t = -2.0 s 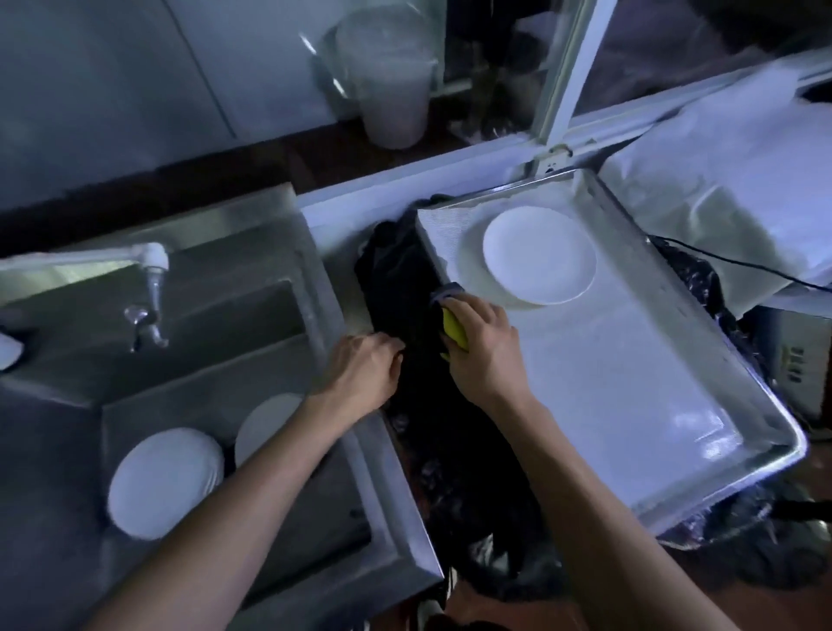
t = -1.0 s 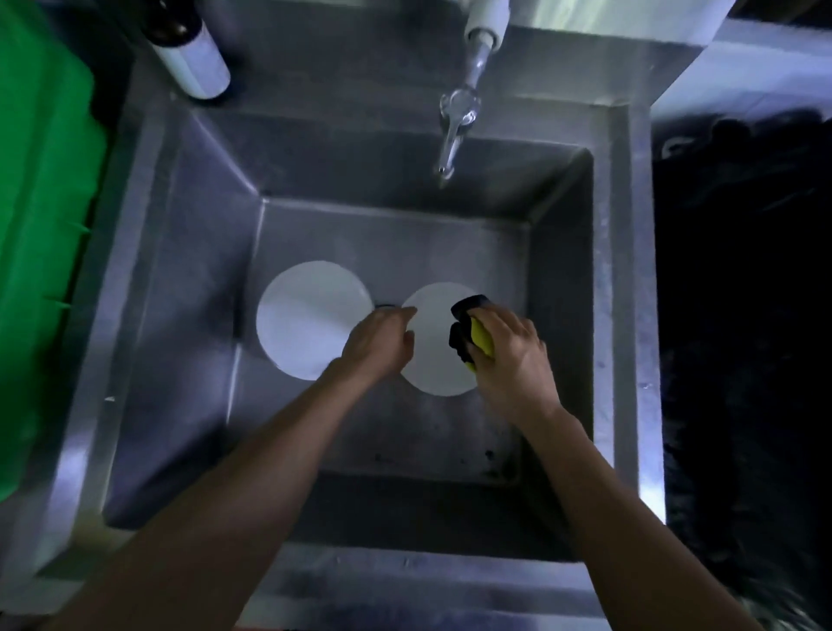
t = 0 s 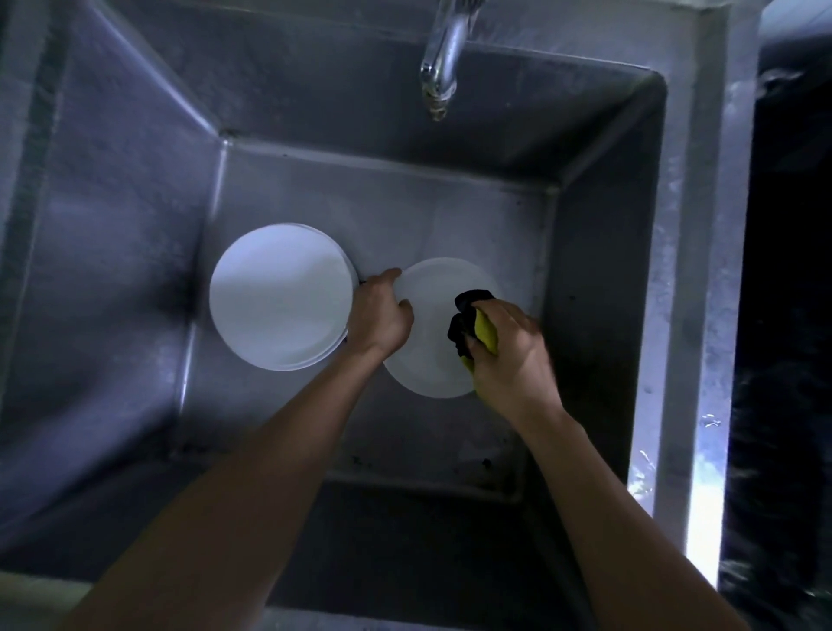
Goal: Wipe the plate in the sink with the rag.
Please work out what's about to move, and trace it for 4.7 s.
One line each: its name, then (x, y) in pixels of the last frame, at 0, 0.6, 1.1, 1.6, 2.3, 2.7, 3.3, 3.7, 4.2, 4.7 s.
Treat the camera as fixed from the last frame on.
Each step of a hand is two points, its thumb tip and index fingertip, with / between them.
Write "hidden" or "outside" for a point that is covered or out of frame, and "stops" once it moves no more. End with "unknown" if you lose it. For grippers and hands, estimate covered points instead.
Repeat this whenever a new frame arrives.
yellow and black rag: (476, 328) (483, 355) (487, 386) (454, 397) (476, 342) (511, 257) (503, 345) (439, 388) (535, 314) (528, 303)
white plate: (439, 327) (441, 351) (446, 350) (467, 379) (519, 406) (482, 394) (448, 326) (432, 313) (439, 376) (513, 462)
left hand: (399, 300)/(394, 270) (388, 338)/(395, 334) (401, 389)/(409, 352) (404, 426)/(426, 376) (408, 450)/(432, 396) (376, 459)/(398, 386) (373, 429)/(386, 353) (369, 431)/(373, 362) (344, 467)/(365, 388) (408, 512)/(438, 438)
right hand: (473, 343)/(477, 304) (479, 369)/(484, 327) (483, 406)/(485, 360) (439, 421)/(446, 354) (422, 385)/(407, 296) (470, 271)/(470, 184) (485, 375)/(501, 304) (411, 419)/(435, 343) (529, 336)/(567, 263) (480, 325)/(494, 226)

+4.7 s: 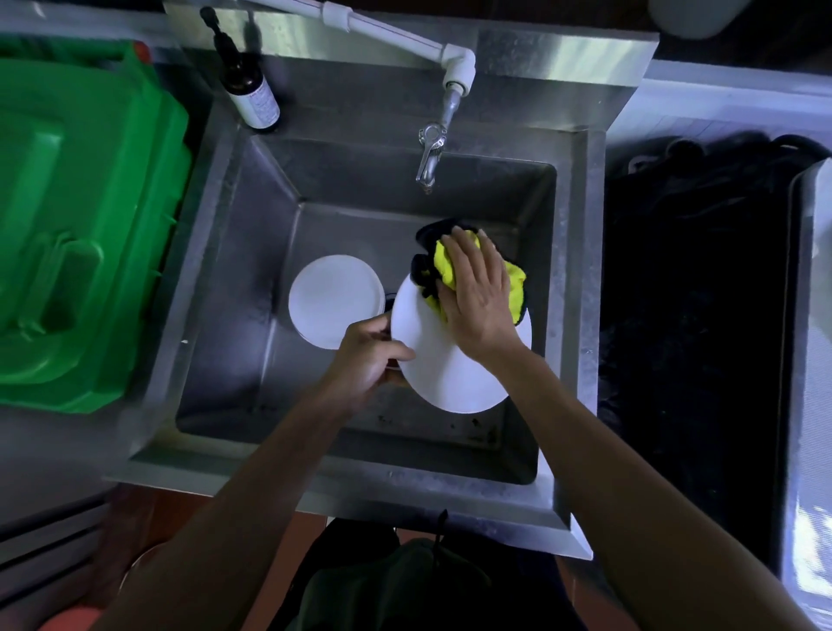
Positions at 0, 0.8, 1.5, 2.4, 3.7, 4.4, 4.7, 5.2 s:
yellow and black rag: (465, 271) (448, 297) (478, 274) (487, 304) (462, 297) (466, 319) (460, 333) (432, 321)
white plate: (459, 338) (471, 332) (442, 287) (428, 288) (430, 336) (418, 317) (410, 317) (406, 308)
left hand: (412, 356)/(425, 326) (416, 359)/(425, 334) (411, 339)/(409, 298) (389, 341)/(390, 307) (378, 325)/(433, 303) (394, 319)/(403, 321) (391, 326)/(381, 315) (398, 320)/(396, 300)
right hand: (444, 280)/(449, 238) (421, 320)/(414, 270) (470, 289)/(480, 247) (476, 308)/(507, 271) (473, 304)/(461, 276) (485, 326)/(470, 298) (477, 347)/(458, 316) (428, 332)/(433, 289)

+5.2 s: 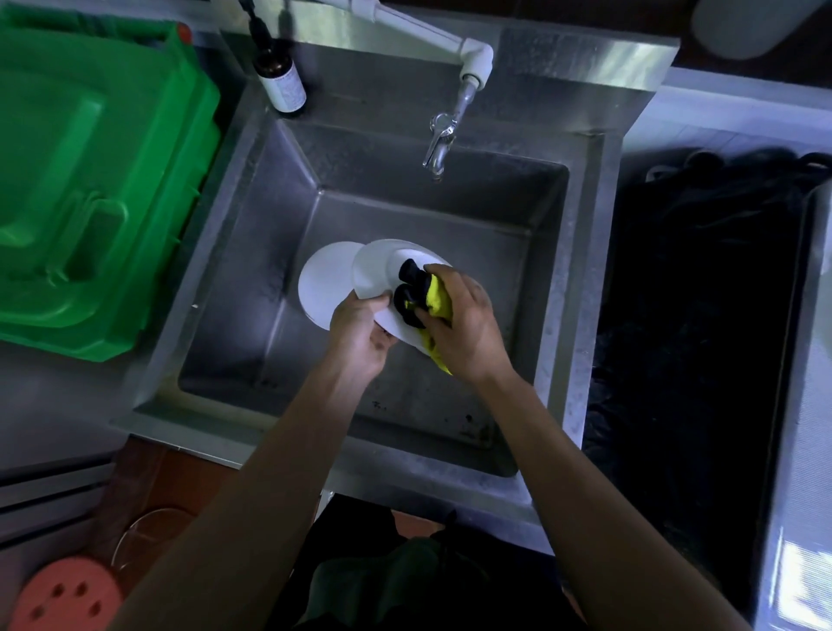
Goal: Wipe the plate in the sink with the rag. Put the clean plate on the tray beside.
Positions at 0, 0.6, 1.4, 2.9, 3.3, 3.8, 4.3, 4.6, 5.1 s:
yellow and black rag: (425, 302) (447, 310) (466, 266) (415, 287) (399, 301) (439, 303) (518, 306) (692, 355) outside
white plate: (403, 289) (410, 287) (438, 318) (405, 287) (376, 277) (362, 285) (465, 254) (634, 263) outside
left hand: (394, 299)/(394, 280) (390, 295)/(390, 280) (411, 332)/(422, 305) (386, 298)/(394, 279) (351, 285)/(359, 268) (324, 286)/(342, 264) (430, 273)/(413, 280) (581, 287)/(618, 284) outside
right hand: (421, 311)/(429, 271) (436, 317)/(455, 287) (459, 276)/(464, 240) (405, 303)/(414, 266) (389, 321)/(402, 282) (433, 292)/(433, 274) (510, 310)/(525, 272) (677, 364)/(704, 315) outside

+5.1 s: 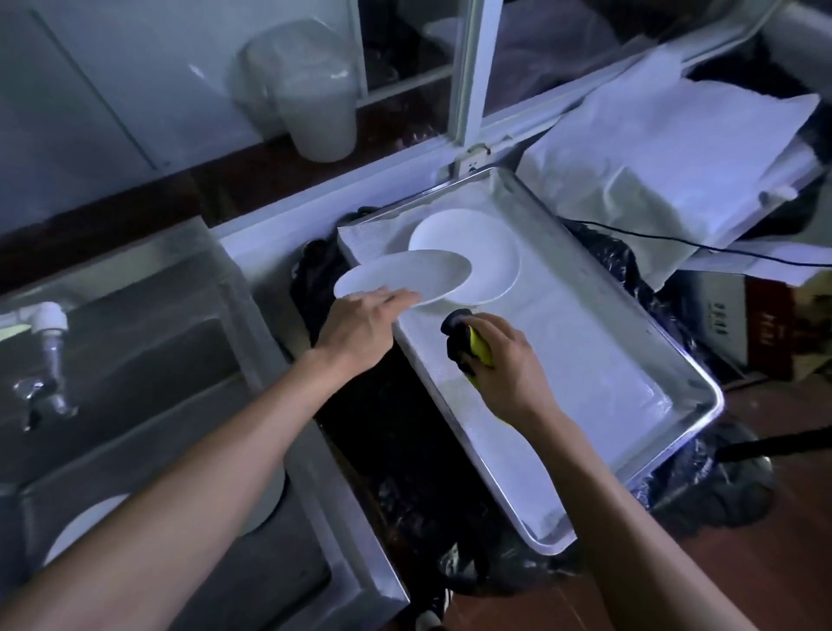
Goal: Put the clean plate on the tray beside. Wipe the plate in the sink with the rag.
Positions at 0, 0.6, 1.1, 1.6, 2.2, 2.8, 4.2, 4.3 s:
yellow and black rag: (467, 342) (514, 336) (515, 343) (512, 346) (287, 395) (164, 507) (229, 488) (231, 487)
white plate: (403, 278) (452, 254) (458, 257) (465, 257) stops
white plate: (265, 496) (265, 496) (265, 496) (265, 496) (265, 496) (265, 496) (228, 484) (222, 485)
left hand: (376, 315)/(414, 293) (448, 295)/(480, 265) (477, 300)/(491, 276) (459, 307)/(457, 309) (250, 448)/(255, 431) (147, 554)/(152, 530) (214, 512)/(215, 509) (213, 511)/(210, 500)
right hand: (469, 359)/(457, 325) (517, 354)/(512, 319) (519, 359)/(513, 326) (515, 364)/(507, 329) (299, 415)/(277, 373) (173, 522)/(156, 488) (231, 493)/(219, 470) (231, 494)/(221, 468)

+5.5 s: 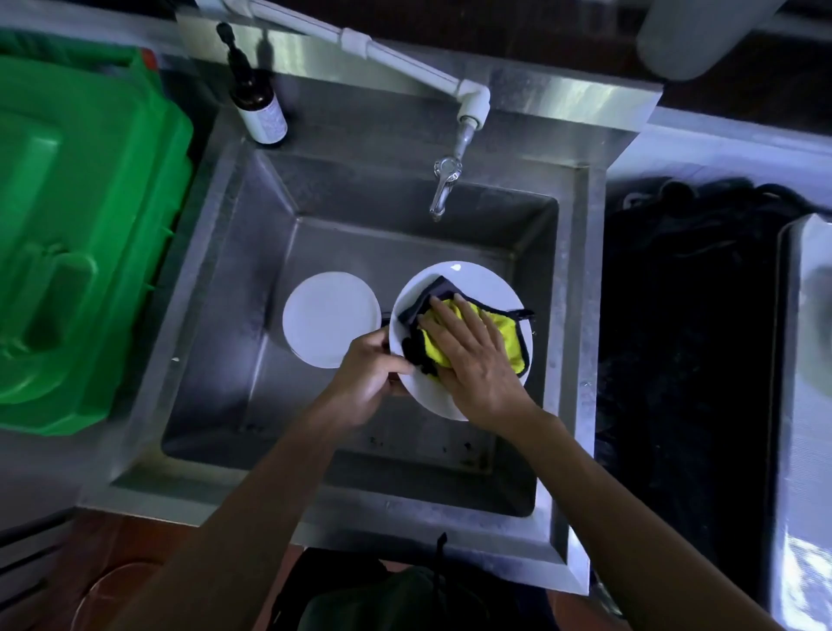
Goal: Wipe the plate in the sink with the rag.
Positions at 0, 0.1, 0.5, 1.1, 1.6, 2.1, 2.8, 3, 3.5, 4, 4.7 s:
yellow and black rag: (462, 332) (456, 323) (465, 285) (460, 336) (418, 347) (444, 349) (479, 310) (473, 291) (414, 310) (447, 278) (427, 345)
white plate: (460, 340) (464, 348) (453, 351) (430, 314) (418, 304) (419, 315) (432, 351) (439, 356) (449, 359) (425, 340) (420, 311)
left hand: (415, 373)/(426, 346) (415, 377)/(425, 351) (408, 375)/(416, 342) (400, 353)/(396, 327) (380, 334)/(386, 320) (384, 347)/(384, 328) (392, 375)/(397, 350) (400, 379)/(404, 349) (397, 379)/(408, 361) (391, 366)/(394, 333) (390, 335)/(390, 321)
right hand: (440, 361)/(427, 317) (434, 354)/(417, 307) (438, 303)/(439, 257) (445, 364)/(455, 316) (392, 370)/(399, 324) (430, 368)/(454, 328) (477, 310)/(492, 279) (465, 306)/(471, 264) (393, 345)/(372, 300) (428, 290)/(431, 243) (396, 370)/(407, 322)

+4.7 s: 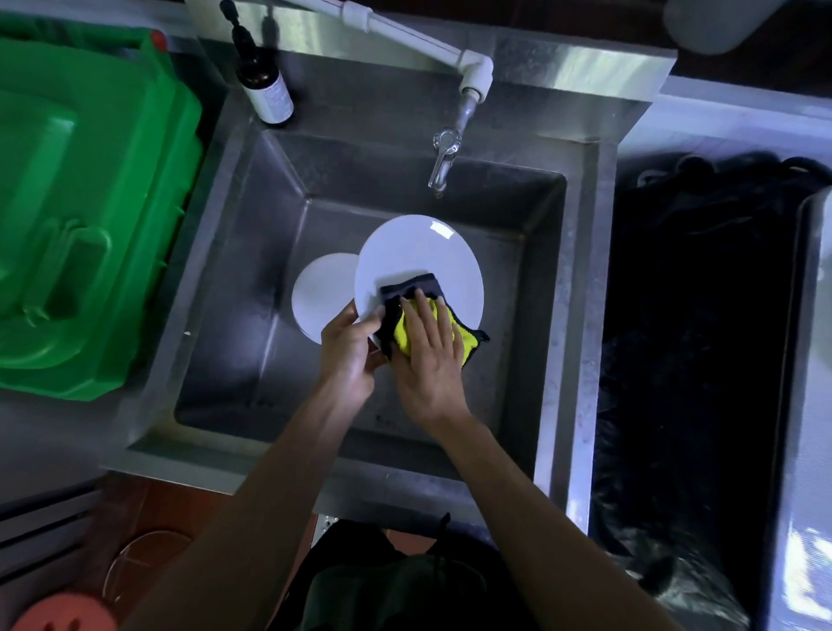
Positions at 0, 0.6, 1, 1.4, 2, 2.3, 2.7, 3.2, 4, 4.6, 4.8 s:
yellow and black rag: (425, 320) (472, 325) (488, 316) (483, 296) (456, 300) (470, 297) (458, 309) (430, 303) (416, 305) (448, 303) (463, 293)
white plate: (419, 286) (420, 290) (423, 317) (425, 328) (421, 323) (424, 307) (414, 298) (394, 277) (405, 279) (405, 278) (408, 283)
left hand: (388, 309)/(388, 295) (379, 316)/(380, 299) (380, 326)/(390, 314) (385, 317)/(401, 305) (394, 306)/(403, 310) (353, 309)/(379, 333) (382, 294)/(390, 292) (373, 288)/(378, 274) (375, 288)/(388, 279) (372, 299)/(381, 282) (371, 307)/(383, 286)
right hand: (394, 344)/(406, 297) (459, 330)/(500, 292) (477, 311)/(495, 279) (471, 303)/(479, 269) (478, 318)/(458, 281) (494, 310)/(479, 278) (484, 327)/(464, 289) (447, 327)/(431, 275) (396, 318)/(405, 289) (446, 309)/(463, 276) (463, 295)/(480, 260)

